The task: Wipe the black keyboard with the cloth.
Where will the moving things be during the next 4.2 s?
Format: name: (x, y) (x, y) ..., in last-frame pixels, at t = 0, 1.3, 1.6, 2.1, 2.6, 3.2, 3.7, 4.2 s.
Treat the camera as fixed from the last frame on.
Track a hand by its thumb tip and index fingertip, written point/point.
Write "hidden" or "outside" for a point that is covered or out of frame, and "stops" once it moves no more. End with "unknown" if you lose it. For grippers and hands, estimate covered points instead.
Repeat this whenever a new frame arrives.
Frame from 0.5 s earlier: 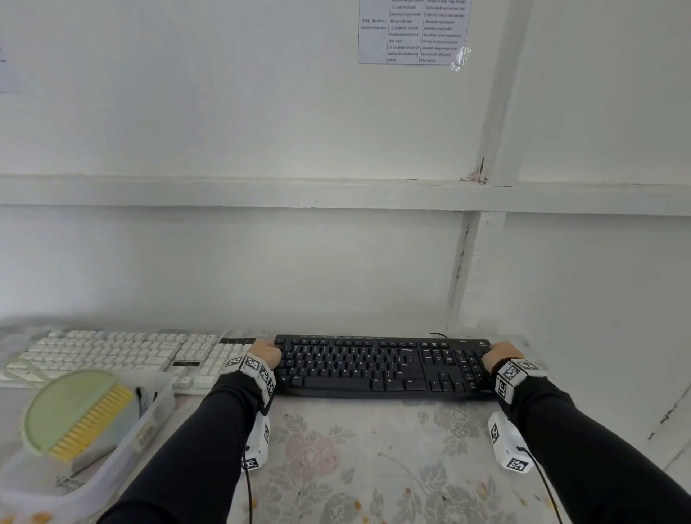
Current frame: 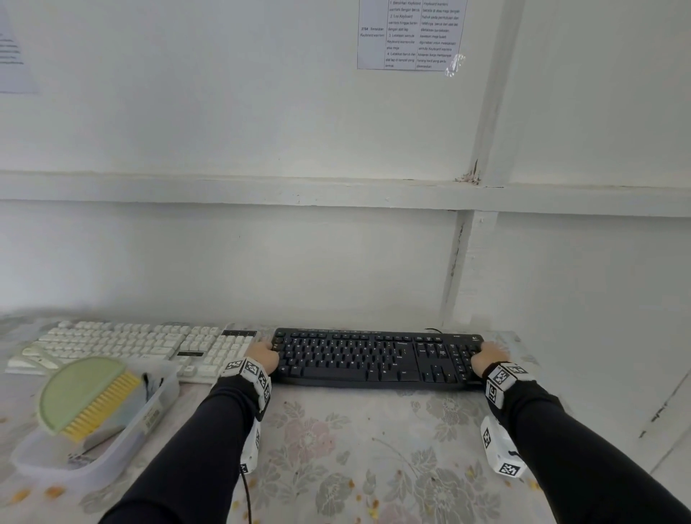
black keyboard: (378, 359) (435, 342) stops
clear plastic tub with brush and cloth: (99, 425) (108, 420) (126, 417) (119, 413) (4, 398) outside outside outside
left hand: (267, 358)/(271, 344) outside/(10, 377) (43, 409)/(58, 411) (60, 405)/(80, 395) outside outside outside outside
right hand: (480, 356)/(485, 350) (159, 390)/(182, 378) (127, 414)/(156, 395) (133, 403)/(142, 402) (9, 381)/(15, 385) outside outside/(13, 340) outside/(20, 332)

